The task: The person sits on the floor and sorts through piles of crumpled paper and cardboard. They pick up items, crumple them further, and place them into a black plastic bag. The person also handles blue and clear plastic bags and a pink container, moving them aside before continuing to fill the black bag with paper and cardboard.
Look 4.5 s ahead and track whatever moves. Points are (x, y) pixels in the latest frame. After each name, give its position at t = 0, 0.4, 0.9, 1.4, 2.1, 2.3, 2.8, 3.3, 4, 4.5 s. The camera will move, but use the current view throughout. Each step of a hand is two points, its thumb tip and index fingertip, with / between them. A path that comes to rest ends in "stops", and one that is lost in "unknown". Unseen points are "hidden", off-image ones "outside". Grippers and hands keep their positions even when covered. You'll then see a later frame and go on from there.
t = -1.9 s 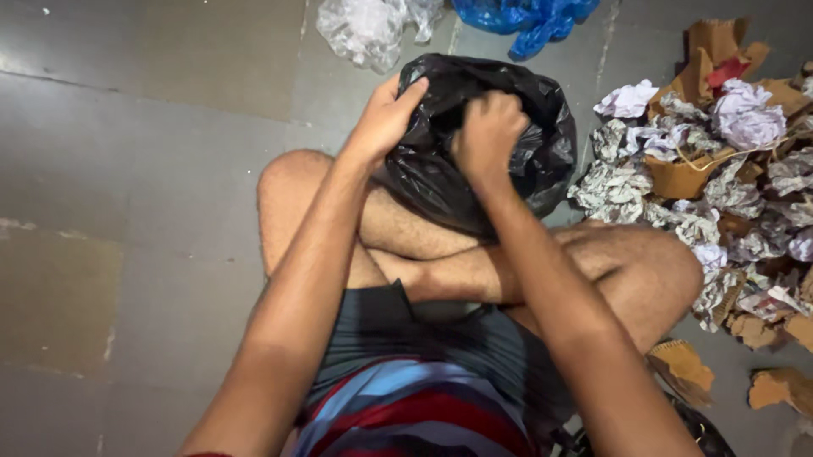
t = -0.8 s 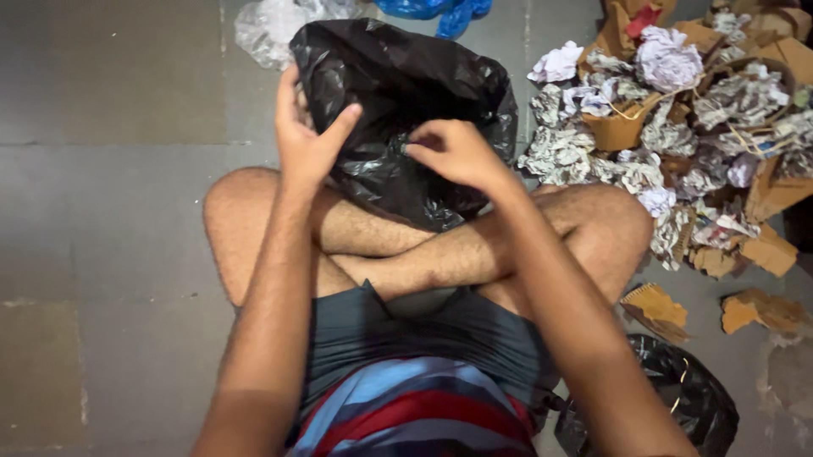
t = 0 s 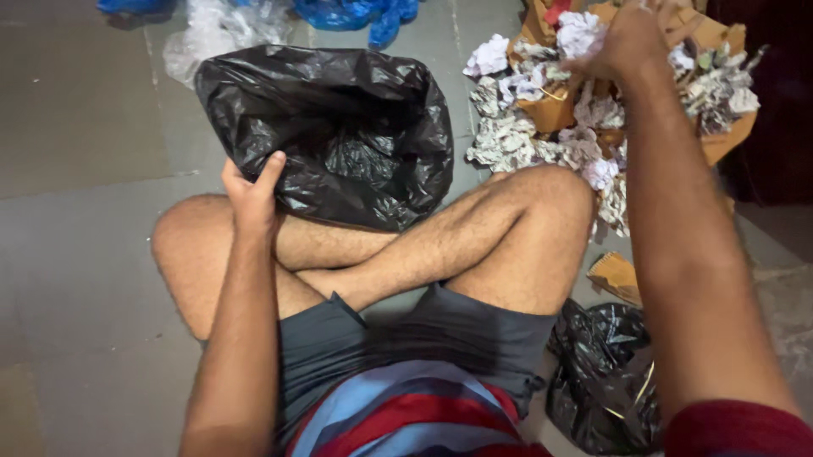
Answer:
white crumpled paper ball: (633, 10) outside (410, 145) (441, 174) (370, 134) (362, 139) (373, 152) stops
crumpled newspaper with string: (706, 96) (706, 96) (706, 96) (706, 96) (706, 96) (706, 96) (706, 96) (706, 96) (665, 62) (556, 84)
left hand: (280, 156)/(264, 141) (270, 155)/(229, 130) (393, 143)/(392, 125) (279, 182)/(237, 162) (338, 145)/(319, 114) (321, 160)/(314, 149) (287, 216)/(281, 212) (314, 226)/(310, 219) (319, 225)/(315, 218) (421, 138)/(422, 110)
right hand: (576, 60)/(620, 17) outside (393, 175)/(421, 118) (433, 154)/(432, 166) (364, 131)/(364, 120) (348, 137)/(352, 121) (653, 76)/(682, 46) (740, 56)/(753, 46) (673, 72)/(693, 68) (555, 95)/(564, 80)

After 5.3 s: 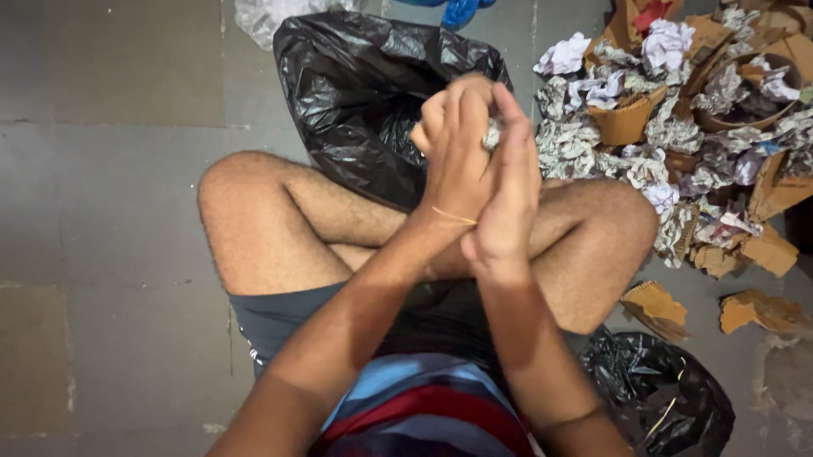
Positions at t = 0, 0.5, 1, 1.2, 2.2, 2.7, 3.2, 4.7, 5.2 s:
crumpled newspaper with string: (490, 136) (525, 150) (409, 163) (437, 193) (407, 140) (385, 122) stops
cardboard scrap with black stripe: hidden hidden hidden hidden hidden hidden hidden (455, 112) (413, 109)
small crumpled newspaper piece: hidden hidden hidden hidden hidden hidden hidden (447, 150) (409, 142)
small white paper scrap: hidden hidden hidden hidden hidden hidden hidden (475, 147) (460, 123)
left hand: (492, 120)/(481, 112) (411, 105)/(457, 101) (404, 137)/(414, 149) (439, 137)/(440, 159) (440, 139)/(427, 124) (402, 157)/(396, 156) (392, 185)/(385, 183) (466, 160)/(433, 88) (395, 118)/(392, 94)
right hand: (535, 133)/(489, 111) (562, 105)/(524, 107) (433, 179)/(429, 163) (501, 157)/(469, 145) (404, 131)/(416, 118) (577, 116)/(578, 122) (805, 95)/outside (471, 153)/(476, 135) (485, 123)/(486, 107)

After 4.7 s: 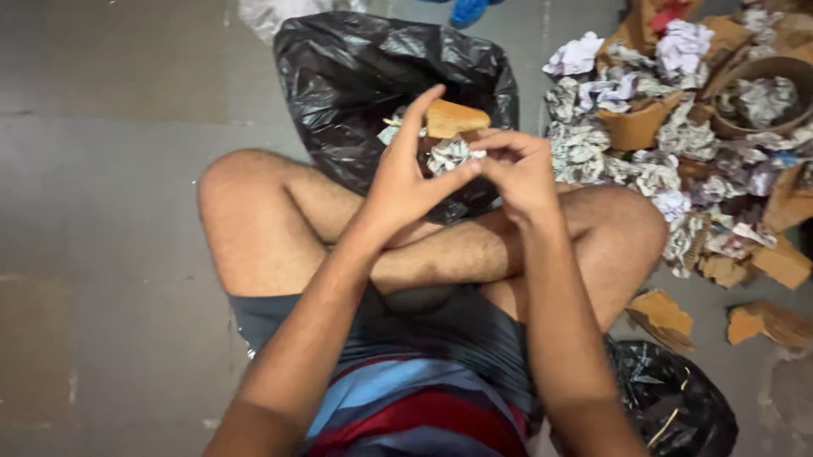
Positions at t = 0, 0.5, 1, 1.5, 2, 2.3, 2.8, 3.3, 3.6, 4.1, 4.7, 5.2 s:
black plastic bag with rolled rim: (396, 104) (396, 104) (396, 104) (396, 104) (396, 104) (396, 104) (396, 104) (396, 104) (396, 104) (429, 113) (441, 111) (431, 114)
cardboard scrap with black stripe: (455, 118) (412, 115) (405, 126) (499, 130) (401, 136) (349, 117) (473, 167) (476, 161) (415, 166) (439, 149) (470, 128) (470, 128)
small crumpled newspaper piece: (447, 156) (408, 149) (410, 160) (413, 194) (432, 166) (443, 150) hidden hidden hidden hidden hidden hidden
small white paper scrap: (475, 154) (460, 129) (461, 132) (471, 193) (438, 176) (416, 165) hidden hidden hidden hidden hidden hidden
left hand: (466, 169)/(432, 95) (393, 124)/(391, 99) (402, 128)/(392, 113) (420, 127)/(421, 132) (418, 125)/(434, 125) (351, 91)/(375, 112) (445, 170)/(454, 117) (456, 229)/(429, 129) (356, 145)/(260, 112) (327, 165)/(302, 129) (353, 152)/(347, 137) (329, 160)/(310, 143)
right hand: (471, 159)/(477, 142) (486, 129)/(487, 113) (501, 127)/(496, 117) (531, 111)/(498, 120) (444, 143)/(438, 132) (463, 141)/(456, 121) (497, 130)/(428, 127) (490, 120)/(495, 137) (433, 120)/(450, 139) (456, 131)/(468, 112) (396, 128)/(417, 89) (454, 181)/(450, 150)

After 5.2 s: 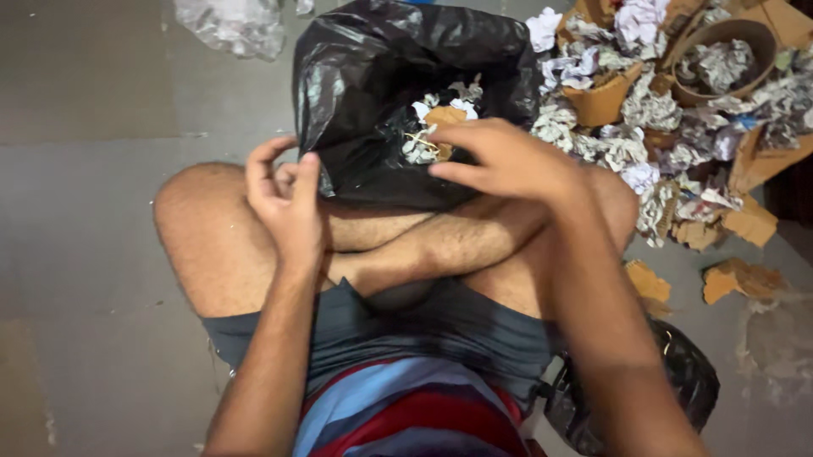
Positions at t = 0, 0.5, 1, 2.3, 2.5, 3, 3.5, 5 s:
black plastic bag with rolled rim: (413, 104) (424, 105) (421, 102) (421, 102) (421, 102) (421, 102) (434, 116) (458, 125)
brown cardboard tape roll: (724, 61) (724, 61) (765, 51) (493, 161) (469, 152) (486, 162) (385, 127) (385, 127)
torn brown cardboard scrap: (648, 286) (648, 286) (648, 286) (648, 286) (648, 286) (648, 286) (648, 286) (708, 255)
left hand: (310, 159)/(289, 143) (308, 179)/(297, 171) (300, 183)/(294, 180) (449, 169)/(414, 106) (457, 169)/(443, 132) (460, 157)/(462, 149) (356, 144)/(314, 115) (313, 144)/(306, 139)
right hand: (443, 172)/(436, 140) outside outside (479, 212)/(517, 149) (441, 208)/(471, 183) (451, 211)/(552, 119) (434, 129)/(481, 82) (710, 246)/(714, 264)

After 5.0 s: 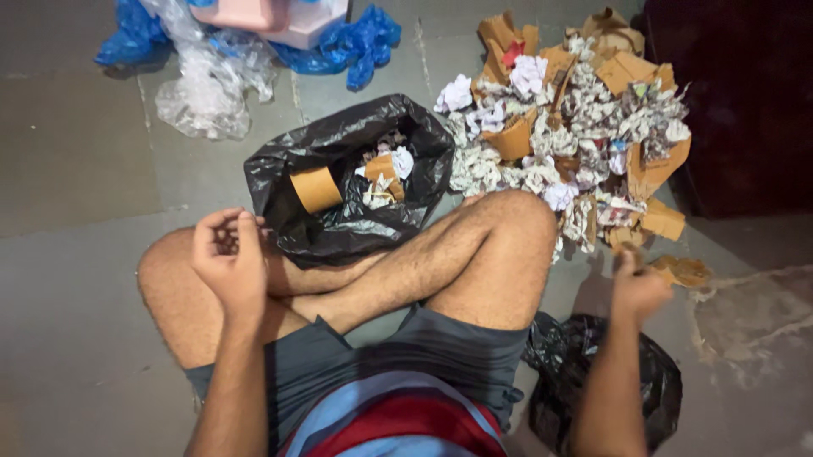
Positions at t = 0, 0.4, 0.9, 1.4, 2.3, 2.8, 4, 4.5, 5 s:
torn brown cardboard scrap: (629, 260) (487, 233) (348, 291) (441, 247) (386, 230) (338, 193) (347, 175) stops
curved corrugated cardboard piece: (511, 138) (511, 138) (511, 138) (511, 138) (511, 138) (511, 138) (511, 138) (517, 138) (534, 91)
left hand: (246, 216)/(240, 213) (397, 255)/(360, 200) (369, 252)/(370, 253) (442, 266)/(399, 197) (345, 194)/(373, 193) (272, 175)/(253, 175) (240, 198)/(211, 185) (231, 219)/(213, 209) (276, 212)/(258, 202)
right hand: (627, 252)/(636, 268) (512, 244)/(525, 244) (432, 244)/(411, 219) (485, 206)/(452, 233) (373, 247)/(383, 199) (336, 224)/(337, 170) (513, 159)/(517, 132) (521, 141)/(523, 127) (550, 104)/(565, 91)

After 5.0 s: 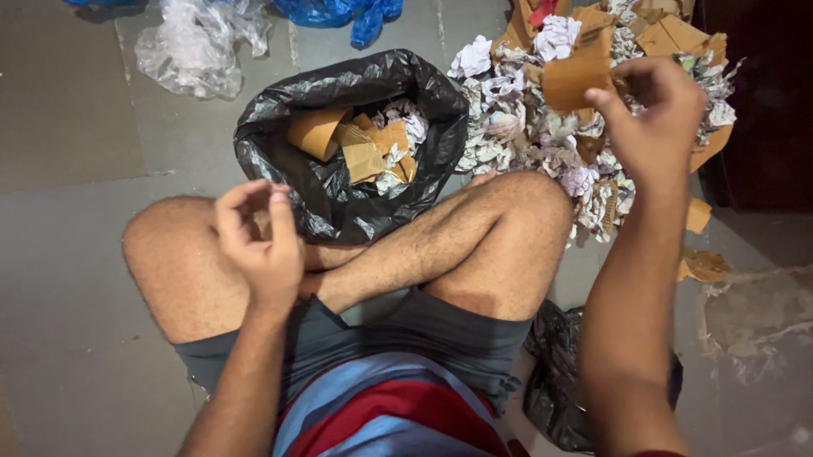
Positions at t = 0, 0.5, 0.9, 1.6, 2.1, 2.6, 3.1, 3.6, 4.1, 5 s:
curved corrugated cardboard piece: (578, 76) (448, 123) (333, 200) (424, 237) (393, 228) (356, 230) (381, 255) (413, 207) (367, 142) (361, 159)
left hand: (278, 197)/(259, 186) (370, 216)/(310, 156) (306, 155)/(332, 187) (308, 178)/(383, 154) (337, 201)/(391, 201) (287, 174)/(321, 209) (355, 197)/(363, 183) (384, 206)/(367, 172) (288, 178)/(241, 160) (245, 176)/(245, 179)
right hand: (594, 93)/(615, 79) (489, 138)/(491, 120) (467, 192)/(454, 173) (414, 223)/(419, 226) (403, 208)/(390, 224) (366, 234)/(370, 194) (407, 200)/(368, 208) (430, 152)/(418, 187) (358, 156)/(371, 115) (344, 182)/(363, 132)

